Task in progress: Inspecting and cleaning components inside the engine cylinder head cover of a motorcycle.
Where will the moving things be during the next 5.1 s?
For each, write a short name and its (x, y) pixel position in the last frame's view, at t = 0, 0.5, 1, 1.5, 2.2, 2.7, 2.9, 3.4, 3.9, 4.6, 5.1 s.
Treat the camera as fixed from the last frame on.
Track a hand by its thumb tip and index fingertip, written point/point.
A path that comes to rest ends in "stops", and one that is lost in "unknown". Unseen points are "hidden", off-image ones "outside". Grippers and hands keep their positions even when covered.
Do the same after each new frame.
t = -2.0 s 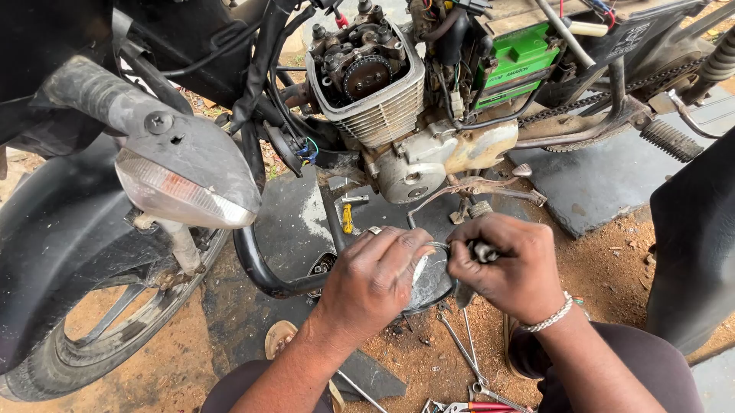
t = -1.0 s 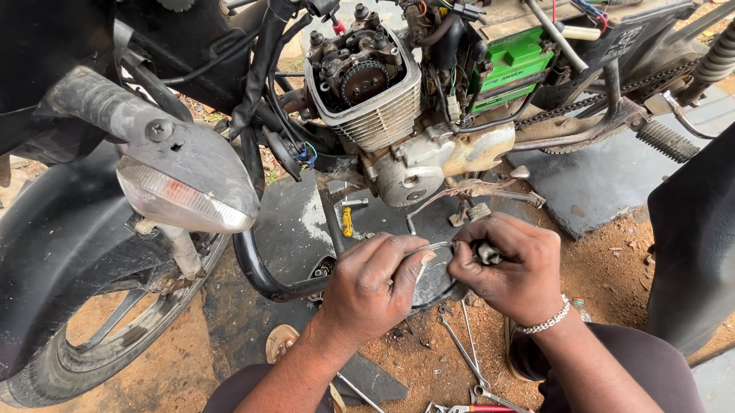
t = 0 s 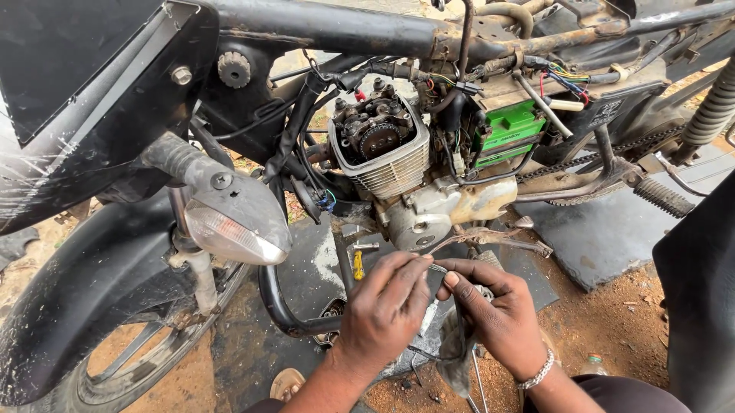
black rubber gasket loop: (436, 312) (431, 311) (429, 313) (433, 314) (432, 313) (442, 300) (445, 299) (428, 273) (434, 285) stops
dirty grey cleaning rag: (462, 335) (451, 332) (453, 335) (453, 336) (456, 333) (475, 327) (472, 330) (494, 294) (475, 301) (468, 311) (473, 309)
left hand: (429, 277)/(426, 260) (430, 276)/(430, 259) (430, 281)/(427, 261) (433, 284)/(432, 266) (425, 279)/(415, 271) (370, 254)/(380, 255) (377, 255)/(387, 239) (413, 278)/(415, 265) (423, 292)/(423, 280) (428, 292)/(413, 288) (419, 294)/(416, 282)
right hand: (452, 281)/(440, 265) (453, 286)/(440, 267) (455, 286)/(442, 270) (456, 286)/(443, 270) (463, 282)/(448, 269) (500, 265)/(483, 257) (507, 262)/(488, 253) (453, 282)/(454, 251) (443, 293)/(444, 274) (441, 301)/(439, 282) (442, 298)/(442, 281)

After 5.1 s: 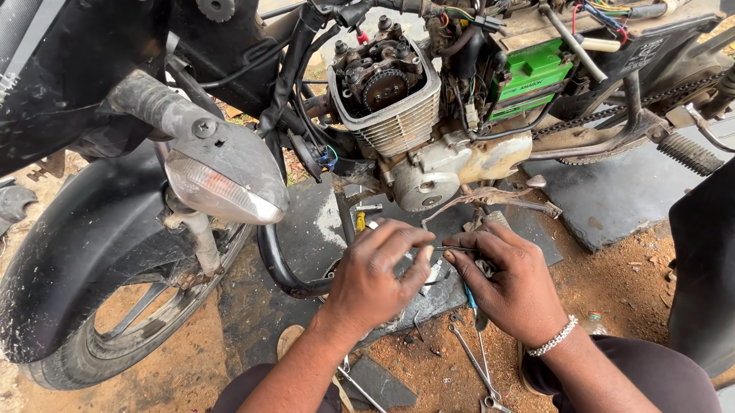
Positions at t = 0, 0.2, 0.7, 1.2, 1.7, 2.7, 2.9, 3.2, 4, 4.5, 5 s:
black rubber gasket loop: (441, 251) (441, 253) (443, 255) (439, 255) (448, 249) (440, 265) (441, 264) (441, 270) (442, 258) (442, 257) (443, 267)
dirty grey cleaning rag: (486, 271) (483, 271) (476, 268) (479, 281) (482, 298) (481, 265) (480, 281) (479, 304) (493, 303) (492, 303) (486, 306)
left hand: (428, 255)/(425, 242) (434, 257)/(432, 248) (438, 260)/(432, 251) (427, 250)/(420, 245) (417, 238)/(425, 225) (432, 257)/(427, 249) (435, 257)/(425, 252) (430, 244)/(420, 239) (346, 202)/(348, 200) (421, 250)/(422, 240) (432, 253)/(426, 247)
right hand: (452, 259)/(453, 242) (451, 262)/(455, 246) (450, 263)/(452, 249) (451, 263)/(455, 247) (469, 239)/(471, 232) (449, 254)/(450, 246) (445, 257)/(448, 251) (448, 251)/(449, 245) (470, 241)/(470, 238) (472, 245)/(470, 238) (468, 247)/(467, 242)

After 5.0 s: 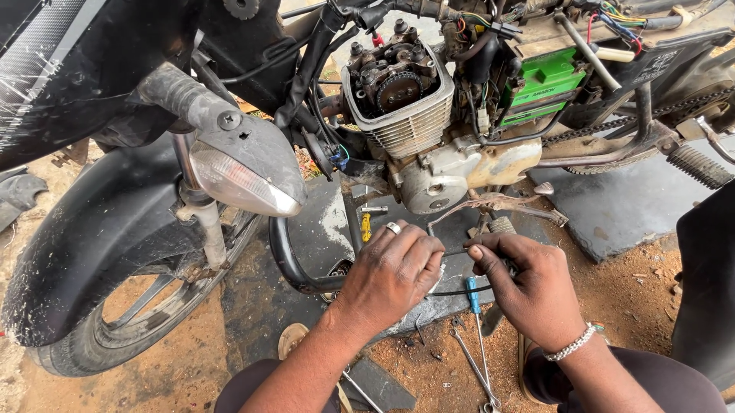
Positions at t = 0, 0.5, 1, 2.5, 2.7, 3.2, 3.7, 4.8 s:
dirty grey cleaning rag: (493, 312) (496, 301) (489, 278) (482, 331) (478, 321) (470, 317) (471, 318) (470, 310)
left hand: (439, 258)/(434, 251) (416, 250)/(416, 224) (424, 252)/(423, 243) (435, 261)/(437, 251) (437, 267)/(439, 256) (437, 263)/(437, 255) (430, 258)/(431, 248) (431, 258)/(439, 246)
right hand: (476, 253)/(474, 247) (495, 237)/(490, 235) (458, 265)/(458, 254) (457, 264)/(443, 260) (455, 269)/(445, 264) (463, 272)/(446, 261) (464, 272)/(444, 258) (470, 270)/(450, 256)

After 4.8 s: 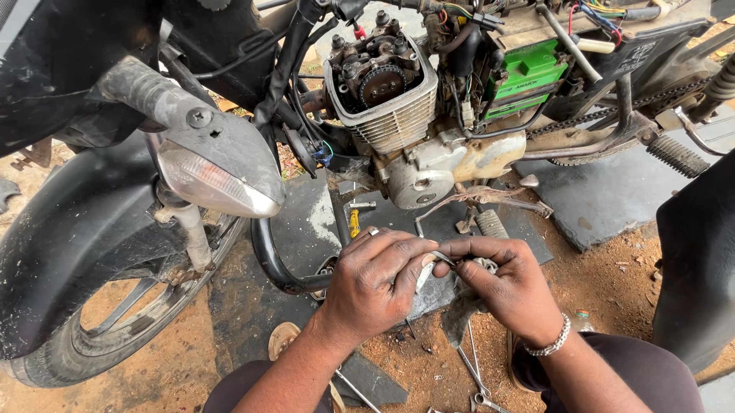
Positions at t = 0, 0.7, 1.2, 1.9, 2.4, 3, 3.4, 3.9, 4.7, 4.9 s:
dirty grey cleaning rag: (462, 307) (464, 299) (469, 298) (481, 301) (471, 303) (466, 303) (462, 302) (474, 310) (476, 289) (470, 305)
left hand: (421, 257)/(429, 244) (422, 255)/(425, 241) (419, 251)/(425, 239) (444, 268)/(443, 251) (440, 267)/(439, 252) (433, 263)/(432, 248) (431, 263)/(430, 248) (421, 255)/(421, 243) (437, 271)/(437, 253) (436, 272)/(436, 254)

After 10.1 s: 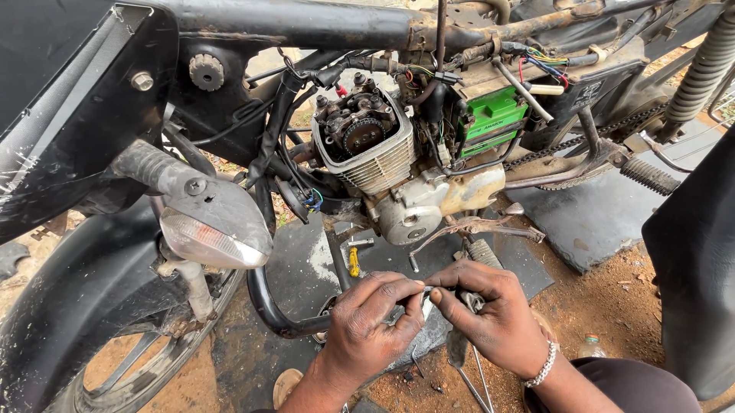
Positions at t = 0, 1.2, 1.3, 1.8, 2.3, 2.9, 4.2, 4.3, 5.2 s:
black rubber gasket loop: (427, 291) (428, 295) (429, 297) (423, 292) (425, 290) (424, 295) (395, 272) (400, 280) (404, 283)
dirty grey cleaning rag: (462, 327) (463, 323) (462, 323) (464, 324) (464, 326) (452, 289) (444, 293) (448, 298) (450, 262)
left hand: (421, 301)/(416, 284) (417, 297)/(413, 282) (417, 298)/(411, 283) (419, 303)/(417, 285) (420, 296)/(417, 284) (414, 293)/(417, 283) (364, 261)/(364, 251) (376, 268)/(374, 257) (403, 291)/(403, 290)
right hand: (436, 297)/(430, 284) (443, 292)/(431, 280) (446, 291)/(429, 280) (442, 293)/(435, 279) (439, 297)/(432, 283) (447, 270)/(442, 246) (452, 303)/(452, 286) (453, 303)/(456, 287) (436, 296)/(427, 268)

